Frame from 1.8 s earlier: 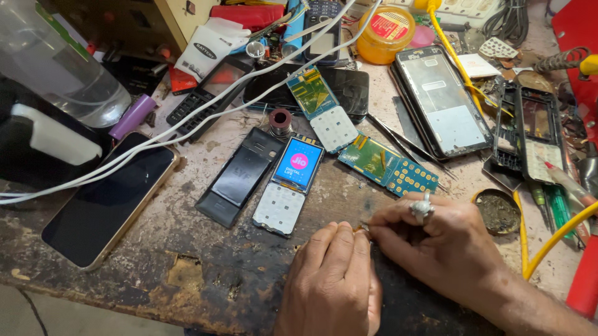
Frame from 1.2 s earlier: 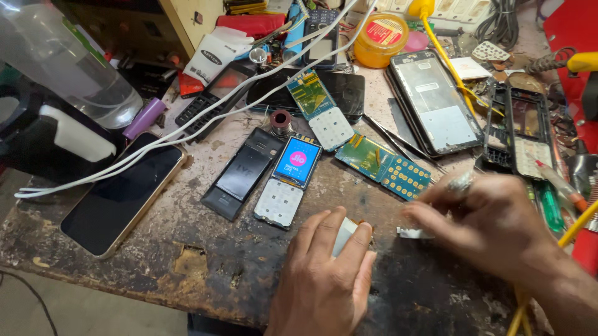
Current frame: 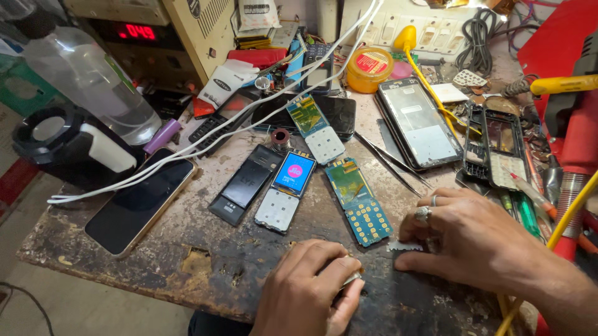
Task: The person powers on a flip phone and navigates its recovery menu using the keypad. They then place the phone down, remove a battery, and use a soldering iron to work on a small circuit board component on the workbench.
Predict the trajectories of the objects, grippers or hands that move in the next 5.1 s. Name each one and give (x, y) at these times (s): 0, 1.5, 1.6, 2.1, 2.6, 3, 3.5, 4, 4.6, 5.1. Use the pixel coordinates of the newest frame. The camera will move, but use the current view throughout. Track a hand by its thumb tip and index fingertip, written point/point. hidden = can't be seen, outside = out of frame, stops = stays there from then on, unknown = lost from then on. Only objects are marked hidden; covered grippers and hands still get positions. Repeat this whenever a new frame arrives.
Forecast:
blue and green phone circuit board: (358, 202) (358, 202) (358, 202) (358, 202) (357, 242) (357, 240) (358, 247) (359, 231) (360, 236) (361, 244)
small white-backed phone display: (350, 279) (304, 301) (305, 297) (306, 296) (309, 293) (312, 292) (318, 293) (333, 231) hidden hidden
left hand: (356, 284)/(353, 268) (316, 311)/(315, 281) (313, 310)/(310, 275) (315, 307)/(303, 282) (323, 310)/(316, 280) (325, 310)/(313, 282) (333, 299)/(322, 276) (344, 259)/(344, 236) (336, 263)/(352, 244) (341, 275)/(355, 255)
right hand: (401, 265)/(407, 236) (398, 231)/(373, 168) (410, 216)/(376, 171) (430, 161)/(441, 135) (372, 229)/(378, 193) (374, 229)/(381, 192) (379, 262)/(354, 206) (374, 265)/(377, 230) (377, 270)/(371, 241) (383, 276)/(376, 254)

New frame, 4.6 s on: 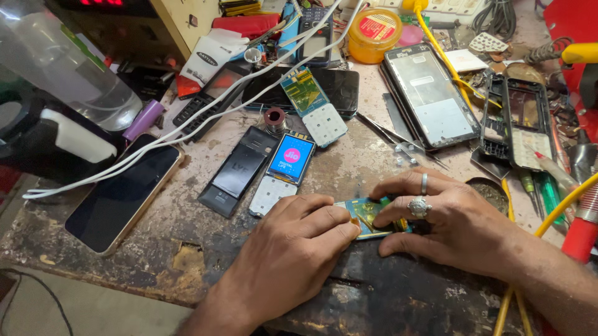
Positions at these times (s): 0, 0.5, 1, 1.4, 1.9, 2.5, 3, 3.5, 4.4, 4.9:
blue and green phone circuit board: (364, 218) (365, 227) (366, 228) (365, 227) (363, 229) (363, 231) stops
left hand: (340, 249)/(356, 228) (345, 261)/(359, 240) (341, 264)/(362, 246) (340, 267)/(364, 245) (339, 270)/(360, 245) (343, 272)/(358, 255) stops
right hand: (382, 254)/(376, 224) (388, 260)/(381, 238) (389, 262)/(382, 237) (388, 265)/(373, 245) (390, 266)/(375, 245) (388, 268)/(373, 248) stops

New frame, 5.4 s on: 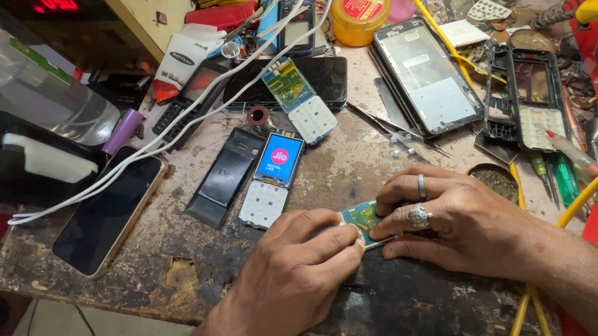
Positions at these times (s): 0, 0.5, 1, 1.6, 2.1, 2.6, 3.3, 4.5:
blue and green phone circuit board: (363, 224) (361, 223) (359, 216) (357, 204) (358, 197) (367, 190) (367, 190) (386, 185)
yellow soldering iron: (586, 11) (586, 11) (586, 11) (586, 11) (586, 11) (597, 4) outside (233, 64)
left hand: (347, 271)/(360, 246) (341, 269)/(359, 243) (339, 252)/(354, 232) (335, 242)/(352, 223) (341, 230)/(347, 219) (345, 220)/(345, 214) (344, 222)/(344, 214) (366, 213)/(367, 208)
right hand: (388, 258)/(378, 235) (386, 257)/(375, 236) (381, 249)/(371, 230) (377, 236)/(368, 217) (376, 231)/(366, 208) (547, 69)/outside outside (274, 108)/(259, 100)

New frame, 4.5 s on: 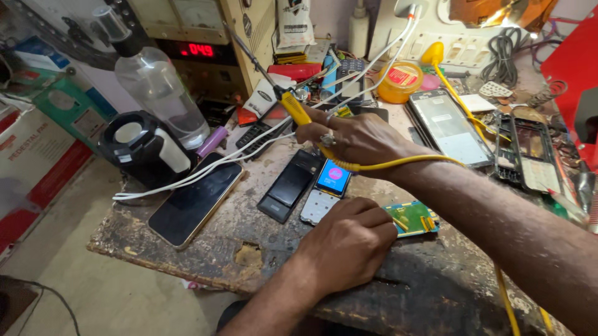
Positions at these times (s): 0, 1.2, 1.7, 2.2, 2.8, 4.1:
yellow soldering iron: (292, 105) (475, 103) (583, 120) (457, 126) (571, 134) (581, 191)
left hand: (387, 243)/(389, 239) (384, 242)/(386, 237) (380, 247)/(383, 240) (385, 245)/(383, 240) (384, 248)/(383, 240) (379, 257)/(380, 247)
right hand: (315, 143)/(304, 136) (480, 149)/(484, 118) (527, 174)/(537, 147) (440, 188)/(444, 155) (579, 157)/(588, 143) outside

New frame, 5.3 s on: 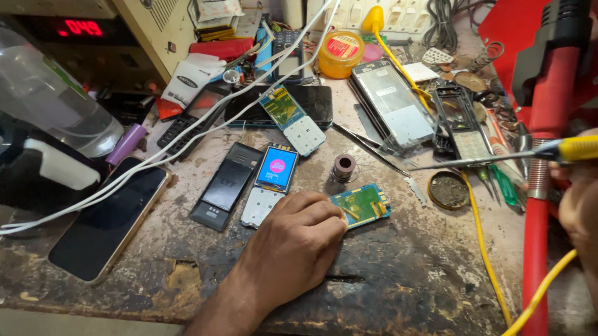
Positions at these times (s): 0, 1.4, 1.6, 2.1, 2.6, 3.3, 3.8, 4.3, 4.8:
yellow soldering iron: (572, 149) (467, 163) (463, 165) (457, 166) (458, 167) (456, 170) (460, 171) (456, 173) (452, 172)
right hand: (594, 137)/(566, 148) (503, 136)/(492, 141) (494, 139)/(488, 137) (489, 137)/(486, 144) (490, 140)/(488, 137) (483, 145)/(486, 144) (489, 144)/(492, 145) (481, 151)/(488, 151) (481, 145)/(486, 147)

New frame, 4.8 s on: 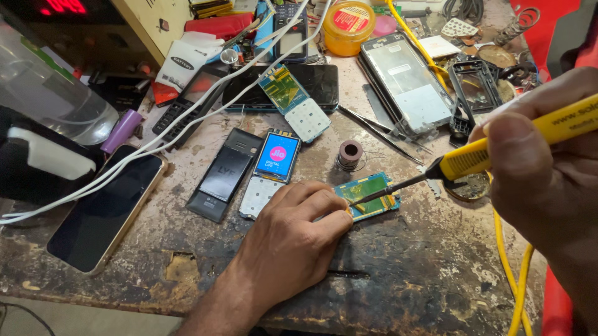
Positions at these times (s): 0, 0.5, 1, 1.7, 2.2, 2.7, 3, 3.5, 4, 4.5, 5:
yellow soldering iron: (470, 159) (471, 161) (472, 162) (473, 162) (474, 164) (474, 167) stops
right hand: (506, 129)/(511, 131) (498, 129)/(510, 133) (501, 133)/(512, 131) (508, 140)/(511, 131) (504, 139)/(510, 135) (504, 142)/(510, 133) (508, 146)/(515, 137) (501, 144)/(508, 133) (502, 145)/(508, 134) (501, 149)/(512, 138) (500, 143)/(510, 134)

